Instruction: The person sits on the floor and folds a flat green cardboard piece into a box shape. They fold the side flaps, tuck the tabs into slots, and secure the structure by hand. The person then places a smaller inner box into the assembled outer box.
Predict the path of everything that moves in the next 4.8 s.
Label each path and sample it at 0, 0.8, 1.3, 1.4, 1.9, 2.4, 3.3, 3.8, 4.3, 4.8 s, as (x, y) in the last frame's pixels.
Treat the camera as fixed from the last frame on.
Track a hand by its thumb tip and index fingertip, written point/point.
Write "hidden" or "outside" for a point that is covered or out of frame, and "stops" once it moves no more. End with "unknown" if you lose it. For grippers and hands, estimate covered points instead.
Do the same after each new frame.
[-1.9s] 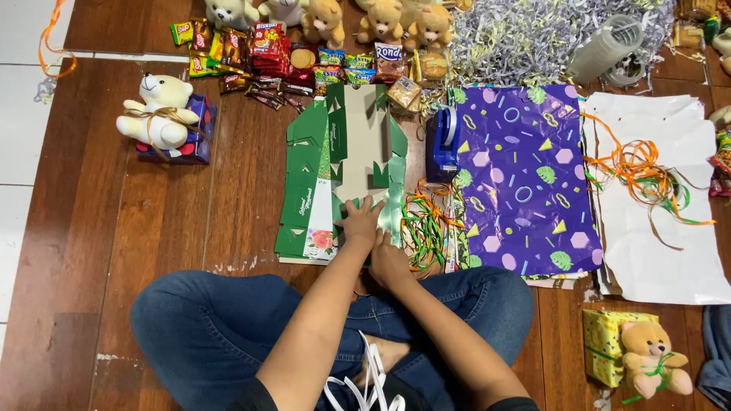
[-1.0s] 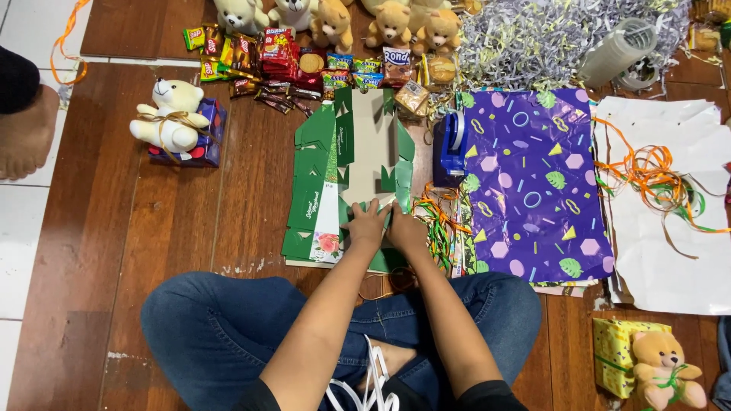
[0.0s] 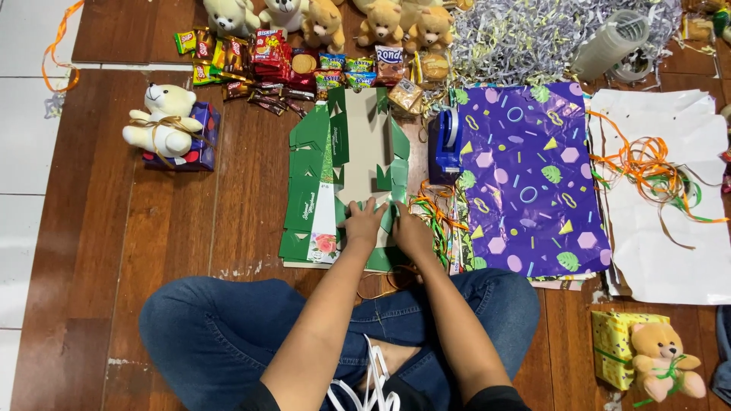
left hand: (359, 238)/(384, 204) (362, 241)/(384, 206) (361, 240)/(385, 206) (360, 238)/(384, 206) (359, 241)/(357, 219) (344, 224)/(342, 206) (351, 228)/(341, 213) (355, 238)/(344, 236) (350, 230)/(342, 223) (351, 222)/(339, 212)
right hand: (395, 223)/(395, 205) (396, 248)/(395, 222) (397, 269)/(395, 247) (392, 256)/(392, 252) (365, 241)/(359, 222) (349, 246)/(349, 222) stops

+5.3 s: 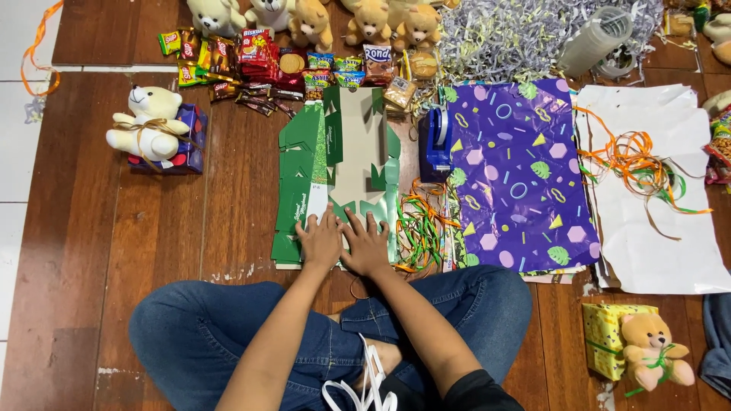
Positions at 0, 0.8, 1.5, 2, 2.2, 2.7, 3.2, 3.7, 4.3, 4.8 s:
left hand: (343, 226)/(334, 220) (346, 248)/(334, 233) (345, 251)/(337, 249) (340, 225)/(330, 208) (342, 227)/(336, 214) (352, 242)/(341, 237) (356, 252)/(343, 247) (360, 258)/(341, 252) (330, 233)/(324, 225) (332, 230)/(327, 219)
right hand: (339, 245)/(337, 221) (343, 247)/(336, 217) (339, 244)/(336, 218) (340, 244)/(337, 220) (339, 244)/(339, 221) (348, 243)/(336, 220) (347, 247)/(336, 218) (342, 246)/(336, 218) (377, 224)/(380, 213) (376, 218)/(389, 197)

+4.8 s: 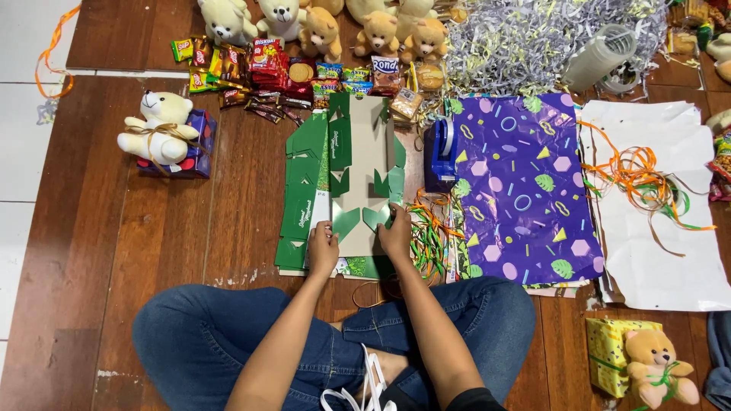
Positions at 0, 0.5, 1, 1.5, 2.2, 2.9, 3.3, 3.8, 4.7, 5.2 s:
green cardboard box blank with gray inside: (361, 178) (356, 153) (356, 152) stops
left hand: (336, 236)/(331, 225) (329, 221)/(319, 198) (336, 232)/(336, 213) (339, 229)/(330, 211) (334, 225)/(329, 213) (332, 220)/(328, 218) (332, 220)/(318, 219) stops
right hand: (379, 224)/(393, 203) (388, 215)/(388, 188) (371, 223)/(372, 198) (365, 228)/(375, 197) (373, 224)/(389, 192) (372, 216)/(392, 194) (371, 215)/(381, 194) (335, 222)/(373, 200) (358, 216)/(373, 200) (369, 212)/(378, 198)

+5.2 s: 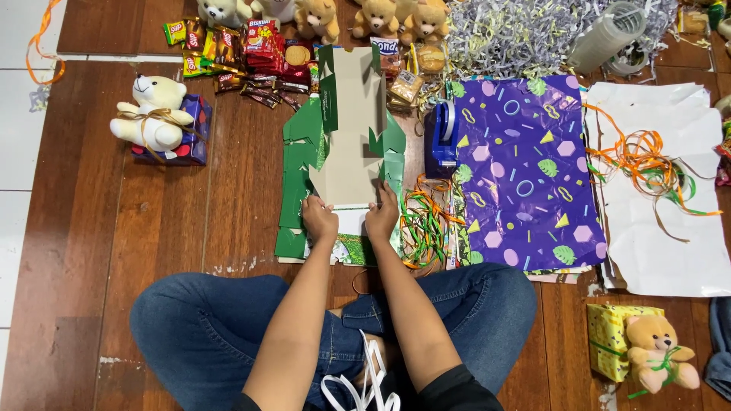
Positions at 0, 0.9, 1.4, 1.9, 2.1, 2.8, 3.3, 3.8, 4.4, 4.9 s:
left hand: (331, 207)/(322, 207) (331, 208)/(322, 210) (330, 207)/(324, 209) (330, 207)/(323, 209) (330, 206)/(324, 209) (331, 206)/(324, 209) (331, 205)/(325, 209) (330, 205)/(324, 210) (330, 206)/(320, 196) (332, 205)/(333, 195)
right hand: (370, 202)/(378, 187) (340, 220)/(336, 211) (353, 219)/(352, 212) (374, 212)/(375, 214) (396, 210)/(394, 211) (344, 207)/(371, 208) (348, 208)/(375, 206) (366, 206)/(382, 207) (367, 206)/(402, 195) (365, 207)/(381, 195)

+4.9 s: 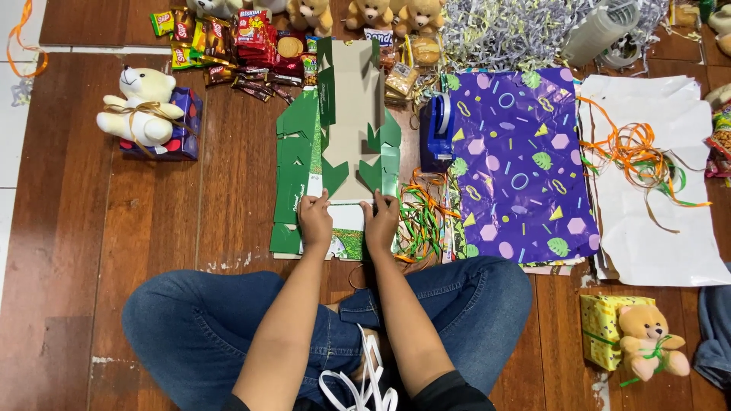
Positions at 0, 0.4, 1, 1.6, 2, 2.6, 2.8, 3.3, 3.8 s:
left hand: (327, 202)/(328, 191) (327, 201)/(325, 192) (327, 204)/(326, 194) (344, 210)/(354, 179) (367, 208)/(364, 182) (367, 208)/(364, 182) (360, 207)/(363, 182) (359, 207)/(362, 181) (349, 216)/(362, 181)
right hand: (361, 204)/(376, 191) (379, 200)/(387, 196) (375, 202)/(376, 200) (369, 206)/(373, 206) (367, 206)/(372, 204) (369, 207)/(373, 182) (364, 201)/(372, 163) (365, 202)/(367, 162) (373, 217)/(381, 185)

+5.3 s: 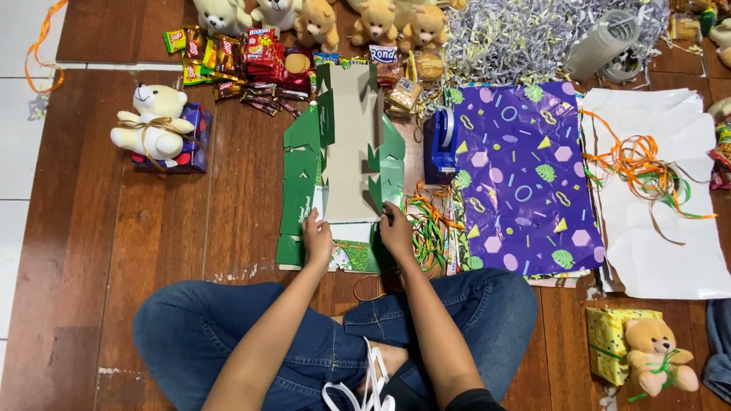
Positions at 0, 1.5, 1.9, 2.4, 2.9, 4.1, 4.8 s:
green cardboard box blank with gray inside: (348, 148) (334, 200) (335, 191) (330, 186) stops
left hand: (327, 225)/(316, 209) (259, 198)/(251, 185) (225, 194)/(234, 179) (350, 222)/(339, 199) (344, 210)/(341, 202) (355, 218)/(334, 207) (356, 219)/(346, 217)
right hand: (383, 216)/(385, 203) (412, 211)/(433, 183) (398, 200)/(400, 198) (387, 213)/(389, 207) (385, 211)/(391, 207) (371, 217)/(371, 214) (371, 215)/(371, 212)

